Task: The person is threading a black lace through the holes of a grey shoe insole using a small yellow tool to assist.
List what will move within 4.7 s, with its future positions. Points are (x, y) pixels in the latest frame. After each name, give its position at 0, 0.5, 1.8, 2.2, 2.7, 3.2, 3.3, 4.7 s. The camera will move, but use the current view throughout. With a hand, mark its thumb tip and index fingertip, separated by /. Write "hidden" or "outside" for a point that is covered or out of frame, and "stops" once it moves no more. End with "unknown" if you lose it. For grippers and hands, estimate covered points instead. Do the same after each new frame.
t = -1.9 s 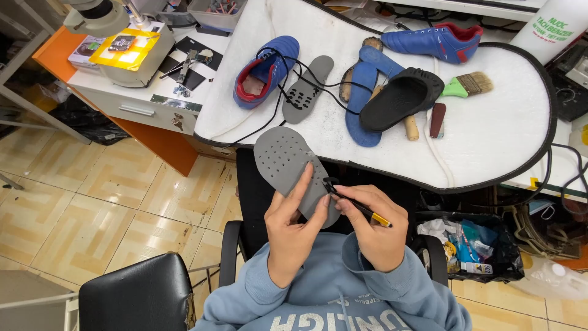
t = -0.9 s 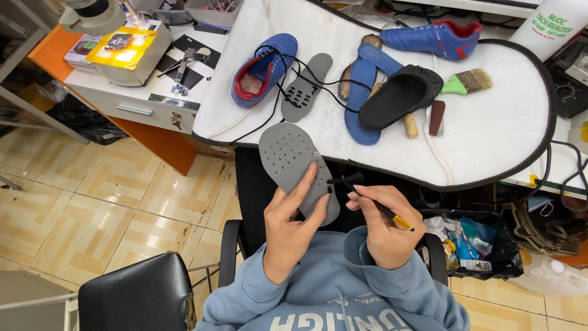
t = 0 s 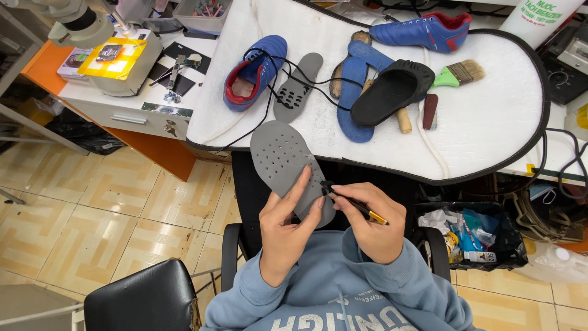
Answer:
black tweezers with yellow end: (363, 209) (366, 209) (363, 211) (367, 213) (367, 212) (362, 212) (372, 217) (384, 222)
right hand: (335, 195)/(337, 186) (337, 196)/(338, 189) (338, 197)/(337, 191) (340, 198)/(342, 191) (339, 196)/(340, 190) (337, 201)/(336, 195) (348, 201)/(343, 198) (357, 203)/(356, 198)

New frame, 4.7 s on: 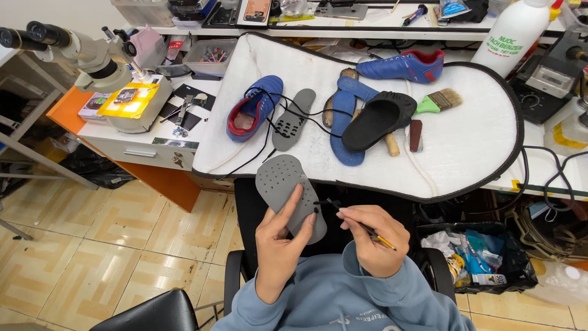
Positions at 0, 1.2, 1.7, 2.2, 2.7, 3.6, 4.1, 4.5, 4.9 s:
black lace: (325, 203) (325, 207) stops
black tweezers with yellow end: (371, 232) (371, 234) (363, 230) (369, 231) (374, 232) (353, 232) (374, 239) (363, 237) (364, 236)
right hand: (346, 216)/(345, 212) (348, 218)/(344, 215) (336, 223)/(336, 212) (345, 217)/(341, 214) (348, 222)/(347, 214) (330, 223)/(329, 215) (348, 220)/(344, 217) (340, 220)/(335, 216) (342, 220)/(336, 216)

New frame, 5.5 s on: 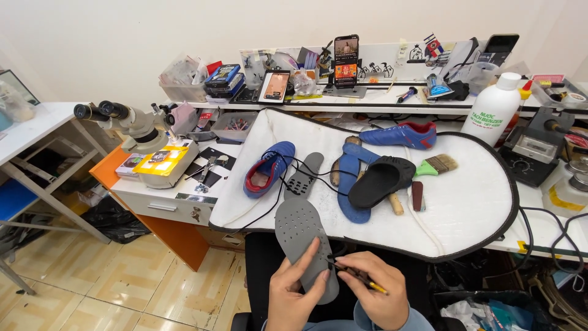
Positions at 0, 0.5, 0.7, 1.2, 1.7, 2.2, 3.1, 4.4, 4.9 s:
grey perforated insole: (306, 248) (306, 249) (305, 251) (308, 251) (308, 254) (309, 254) (288, 240) (301, 245) (296, 241)
black lace: (334, 257) (333, 261) (331, 262) (332, 262) (333, 260) (333, 262) (312, 247) (331, 261) (327, 257)
black tweezers with yellow end: (364, 279) (374, 285) (369, 284) (364, 282) (377, 285) (370, 286) (394, 275) (370, 280) (371, 280)
left hand: (327, 274)/(316, 241) (327, 273)/(316, 241) (327, 273)/(317, 241) (329, 277)/(320, 244) (328, 273)/(317, 239) (322, 267)/(316, 244) (307, 256)/(293, 232) (320, 263)/(310, 238) (311, 260)/(296, 234)
right hand: (341, 271)/(339, 259) (350, 268)/(345, 263) (342, 274)/(343, 262) (339, 272)/(335, 262) (351, 266)/(342, 262) (349, 269)/(340, 267) (384, 264)/(373, 266) (344, 269)/(368, 286) (338, 272)/(366, 291)

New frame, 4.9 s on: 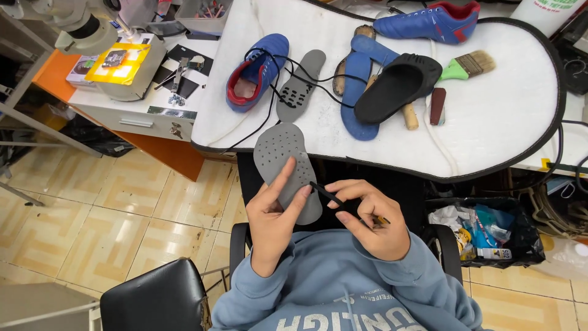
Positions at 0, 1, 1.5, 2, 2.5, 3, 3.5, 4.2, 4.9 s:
grey perforated insole: (288, 172) (274, 185) (284, 187) (286, 186) (260, 193) (260, 191) (304, 178) (314, 186) (303, 178)
black lace: (325, 193) (280, 235) (292, 235) (299, 230) (311, 207) (306, 206) (329, 206) (336, 204) (332, 192)
black tweezers with yellow end: (377, 220) (382, 263) (350, 235) (352, 228) (406, 202) (390, 200) (371, 225) (383, 200) (385, 198)
left hand: (305, 193)/(287, 164) (277, 219)/(272, 170) (285, 220)/(282, 170) (290, 214)/(281, 170) (266, 227)/(252, 174) (266, 217)/(255, 169) (317, 210)/(307, 177) (325, 207)/(324, 174) (316, 193)/(303, 164)
right hand: (338, 210)/(369, 231) (343, 242)/(372, 259) (310, 235)/(347, 243) (315, 226)/(349, 238) (372, 183)/(397, 219) (357, 192)/(384, 217) (333, 209)/(366, 231) (345, 205)/(377, 213) (347, 192)/(377, 215)

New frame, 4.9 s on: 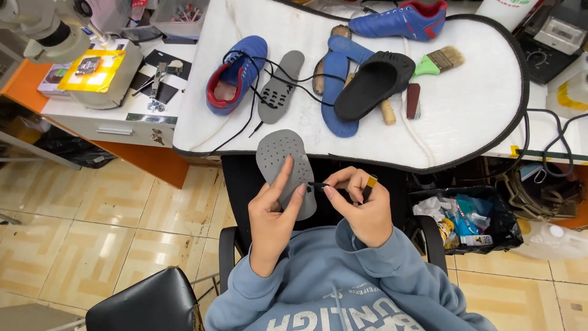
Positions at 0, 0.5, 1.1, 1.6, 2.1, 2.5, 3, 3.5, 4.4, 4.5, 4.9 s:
grey perforated insole: (287, 174) (296, 178) (281, 175) (301, 187) (292, 184) (260, 182) (299, 196) (268, 187) (296, 213) (297, 213) (299, 209)
black lace: (316, 186) (323, 193) (324, 198) (344, 194) (353, 197) (327, 172) (337, 176) (348, 180) (319, 207) (320, 208) (323, 203)
black tweezers with yellow end: (367, 188) (371, 185) (376, 189) (401, 176) (435, 189) (421, 187) (366, 184) (456, 169) (348, 207) (349, 205) (355, 201)
left hand: (300, 188)/(286, 160) (315, 199)/(299, 166) (295, 191)/(311, 177) (318, 193)/(320, 176) (313, 198)/(312, 183) (285, 183)/(276, 172) (322, 197)/(318, 183) (289, 185)/(284, 172) (317, 204)/(317, 193) stops
right hand: (330, 185)/(360, 205) (334, 188)/(362, 205) (347, 193)/(369, 209) (375, 192)/(392, 197) (411, 204)/(413, 214) (393, 178)/(406, 199) (333, 188)/(361, 202) (419, 180)/(436, 193) (319, 215)/(352, 225) (320, 214)/(353, 224) (324, 208)/(358, 218)

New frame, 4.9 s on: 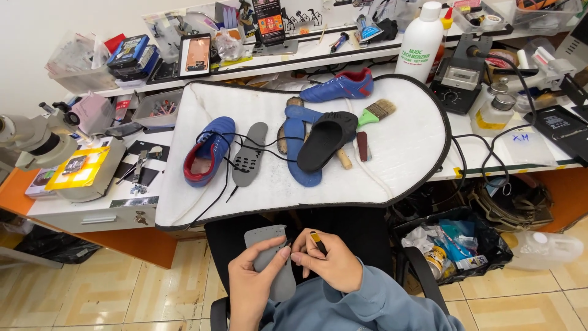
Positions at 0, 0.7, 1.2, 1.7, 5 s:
grey perforated insole: (270, 260) (220, 251) (255, 255) (203, 251) (241, 247)
black lace: (291, 250) (317, 216) (280, 245) (361, 203) (336, 276)
black tweezers with yellow end: (319, 243) (417, 201) (317, 244) (458, 200) hidden
left hand: (289, 250)/(285, 238) (238, 238)/(234, 230) (270, 245)/(269, 234) (217, 238)/(211, 230) (258, 242)/(254, 234)
right hand: (293, 255)/(324, 258) (394, 188)/(408, 171) (290, 251)/(316, 257) (421, 184)/(436, 213) (381, 296)/outside

